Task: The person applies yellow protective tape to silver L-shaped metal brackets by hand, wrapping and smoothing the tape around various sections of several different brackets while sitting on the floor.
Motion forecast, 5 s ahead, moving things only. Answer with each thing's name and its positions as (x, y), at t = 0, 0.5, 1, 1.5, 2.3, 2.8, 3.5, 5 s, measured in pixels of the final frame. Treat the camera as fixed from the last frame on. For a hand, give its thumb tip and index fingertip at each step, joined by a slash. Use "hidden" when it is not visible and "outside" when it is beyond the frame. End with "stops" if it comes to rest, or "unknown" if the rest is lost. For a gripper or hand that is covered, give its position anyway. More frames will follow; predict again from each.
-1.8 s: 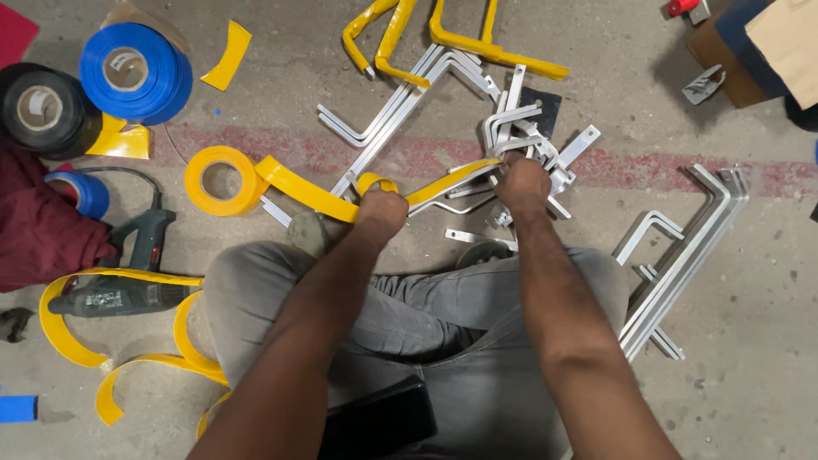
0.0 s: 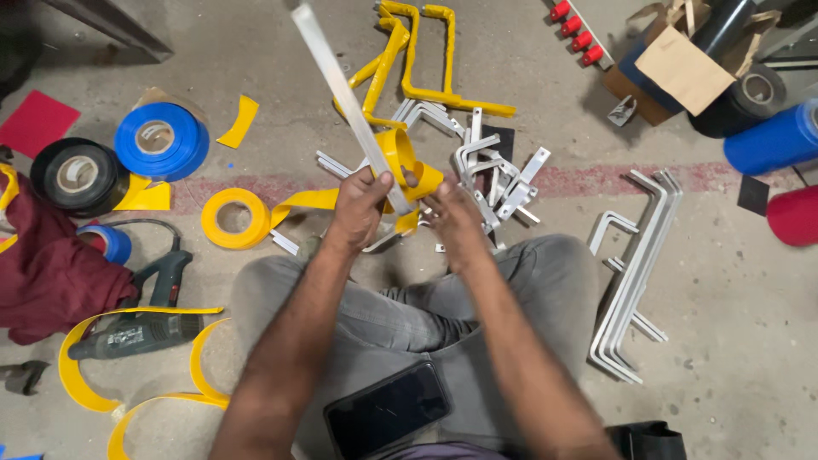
bent silver metal bracket: (350, 109) (347, 102) (365, 106) (338, 118) (299, 120) (195, 211) stops
long yellow tape strip: (403, 160) (398, 165) (398, 172) (397, 183) (330, 207) (302, 150) (295, 169) (313, 182)
left hand: (388, 176)/(402, 176) (386, 187)/(401, 182) (387, 208)/(399, 205) (356, 205)/(376, 206) (291, 164)/(301, 166) (370, 226)/(367, 198) (337, 219)/(337, 216) (371, 226)/(370, 224)
right hand: (448, 183)/(448, 175) (438, 183)/(433, 167) (429, 208)/(424, 184) (414, 253)/(403, 232) (369, 228)/(370, 227) (368, 210)/(365, 213) (380, 209)/(376, 214) (385, 226)/(388, 223)

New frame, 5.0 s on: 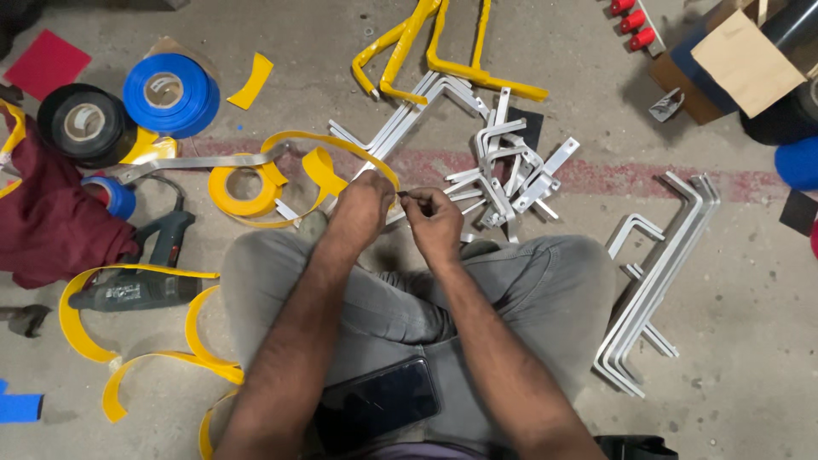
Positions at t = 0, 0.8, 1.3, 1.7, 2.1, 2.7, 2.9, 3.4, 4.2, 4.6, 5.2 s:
long yellow tape strip: (335, 143) (346, 139) (343, 130) (328, 143) (322, 138) (374, 166) (325, 189) (290, 224) (295, 189) (250, 195) (203, 221)
left hand: (391, 196)/(390, 193) (391, 201)/(393, 198) (376, 186)/(376, 178) (376, 203)/(377, 199) (365, 188)/(362, 186) (417, 218)/(423, 167) (414, 199)/(418, 169) (411, 212)/(417, 186) (401, 216)/(405, 200) (399, 201)/(400, 196) (375, 195)/(377, 195)
right hand: (405, 198)/(409, 194) (405, 197)/(410, 196) (407, 234)/(410, 229) (406, 215)/(405, 193) (389, 209)/(391, 204) (415, 197)/(416, 186) (424, 191)/(424, 187) (423, 203)/(415, 203) (423, 212)/(419, 205) (424, 214)/(423, 212) (379, 196)/(377, 165)

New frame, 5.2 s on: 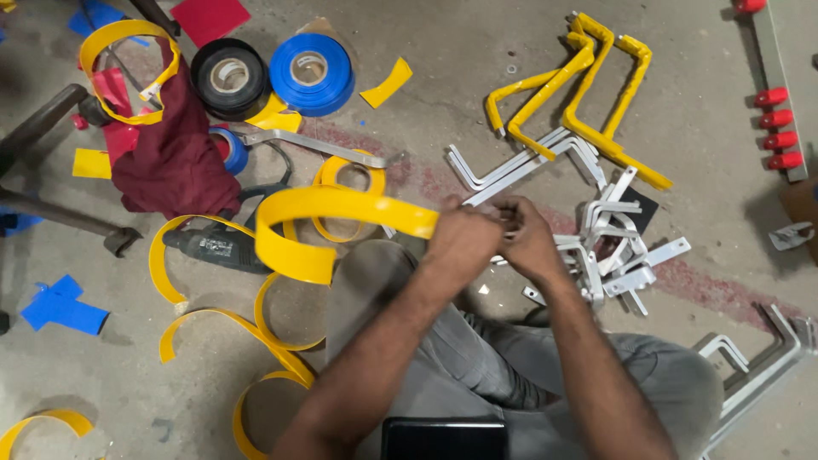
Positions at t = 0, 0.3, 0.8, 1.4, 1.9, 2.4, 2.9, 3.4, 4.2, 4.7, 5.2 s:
bent silver metal bracket: (322, 146) (322, 146) (321, 151) (478, 136) (471, 151) (467, 167) (683, 70) (744, 140) (574, 253) (564, 263) (593, 264)
long yellow tape strip: (320, 202) (236, 252) (248, 291) (267, 250) (277, 252) (268, 251) (530, 288) outside (627, 365) (702, 305) (712, 312)
left hand: (489, 237)/(488, 237) (401, 230)/(402, 222) (396, 229)/(385, 225) (407, 226)/(397, 201) (425, 234)/(410, 214) (422, 241)/(418, 221) (618, 158)/(663, 75) (671, 154)/(670, 118) (557, 251)/(551, 236) (558, 270)/(559, 255) (590, 258)/(608, 235)
right hand: (487, 237)/(495, 206) (404, 232)/(411, 194) (373, 186)/(378, 156) (476, 194)/(470, 188) (473, 207)/(467, 200) (448, 226)/(444, 213) (604, 157)/(581, 145) (679, 274)/(692, 236) (632, 285)/(636, 277) (600, 277)/(600, 261) (611, 271)/(615, 267)

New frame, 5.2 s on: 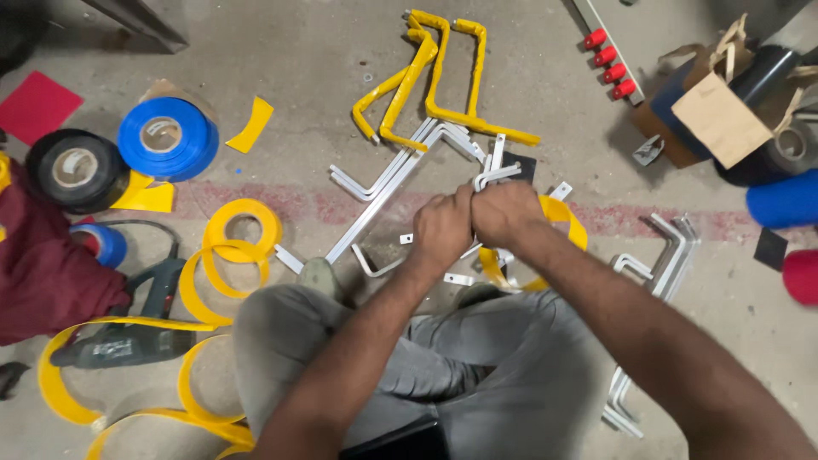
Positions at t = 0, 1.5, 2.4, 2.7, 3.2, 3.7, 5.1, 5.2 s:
bent silver metal bracket: (460, 220) (463, 219) (454, 204) (462, 213) (464, 213) (463, 217) (442, 221) (441, 220)
long yellow tape strip: (569, 224) (585, 236) (568, 210) (597, 232) (587, 232) (590, 240) (601, 242) (580, 240)
left hand: (464, 215)/(469, 190) (475, 203)/(457, 209) (468, 195)/(451, 198) (470, 207)/(458, 201) (467, 204)/(461, 203) (477, 222)/(465, 211) (450, 195)/(434, 210) (449, 195)/(435, 210)
right hand: (485, 220)/(488, 215) (586, 231)/(575, 214) (485, 269)/(479, 251) (488, 211)/(488, 188) (480, 211)/(484, 208) (472, 239)/(477, 223) (478, 238)/(480, 232) (474, 232)/(477, 228)

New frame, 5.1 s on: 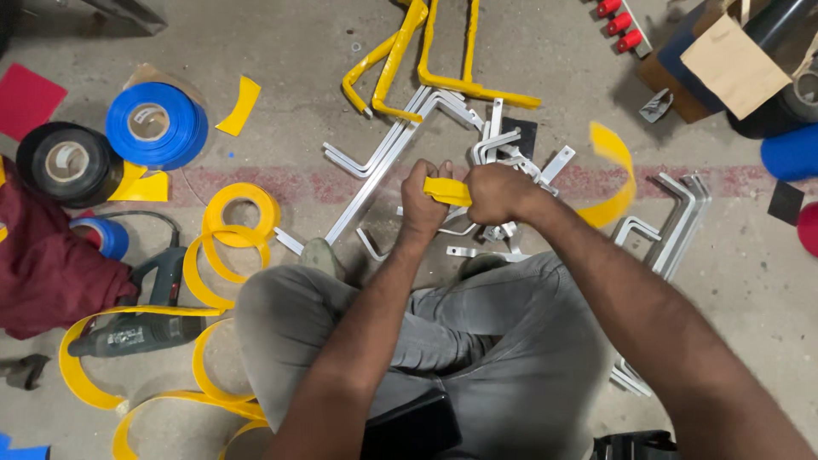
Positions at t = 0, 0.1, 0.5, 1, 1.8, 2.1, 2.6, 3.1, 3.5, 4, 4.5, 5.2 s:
bent silver metal bracket: (445, 192) (443, 191) (446, 201) (450, 197) (467, 200) (458, 207) (467, 203) (441, 187) (448, 189) (454, 189) (382, 208) (394, 186)
long yellow tape strip: (611, 204) (589, 204) (601, 250) (567, 216) (606, 227) (565, 219) (595, 244) (556, 223) (559, 231) (484, 242) (382, 195) (401, 164)
left hand: (451, 164)/(435, 180) (450, 164)/(436, 181) (460, 203)/(449, 198) (461, 182)/(449, 189) (470, 180)/(456, 192) (468, 197)/(455, 204) (472, 200)/(459, 191) (457, 191)/(452, 181) (463, 182)/(451, 189) (453, 206)/(450, 203) (413, 183)/(424, 162) (419, 202)/(421, 193)
right hand: (482, 207)/(484, 201) (478, 201)/(481, 196) (457, 224)/(463, 211) (479, 210)/(482, 206) (498, 223)/(502, 213) (477, 216)/(482, 209) (497, 223)/(504, 213) (460, 196)/(462, 183) (484, 213)/(486, 207) (450, 213)/(448, 186) (392, 226)/(385, 168) (420, 173)/(424, 152)

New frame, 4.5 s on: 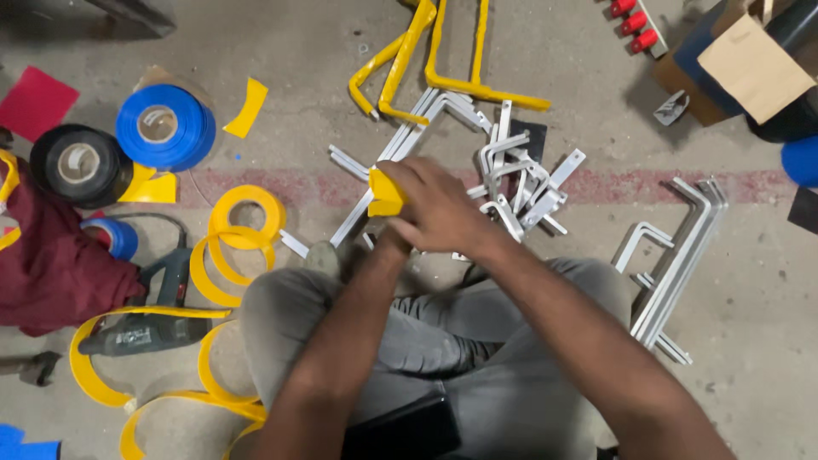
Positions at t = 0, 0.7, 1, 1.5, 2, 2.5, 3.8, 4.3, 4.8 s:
bent silver metal bracket: (386, 204) (395, 185) (406, 211) (424, 221) (427, 225) (408, 104) (362, 97) stops
long yellow tape strip: (386, 192) (401, 164) (418, 203) (424, 221) (427, 225) (408, 104) (362, 97) stops
left hand: (417, 180)/(428, 159) (425, 198)/(426, 190) (411, 213)/(406, 197) (386, 207)/(381, 206) (389, 212)/(385, 210) (254, 201)/(261, 190) (329, 154)/(328, 143) (447, 208)/(446, 194) (420, 221)/(418, 219)
right hand: (392, 222)/(384, 164) (422, 170)/(426, 148) (442, 206)/(452, 191) (477, 218)/(482, 222) (478, 232)/(484, 232) (464, 148)/(445, 155) (445, 245)/(451, 210) (483, 211)/(484, 207) (500, 205)/(502, 202)

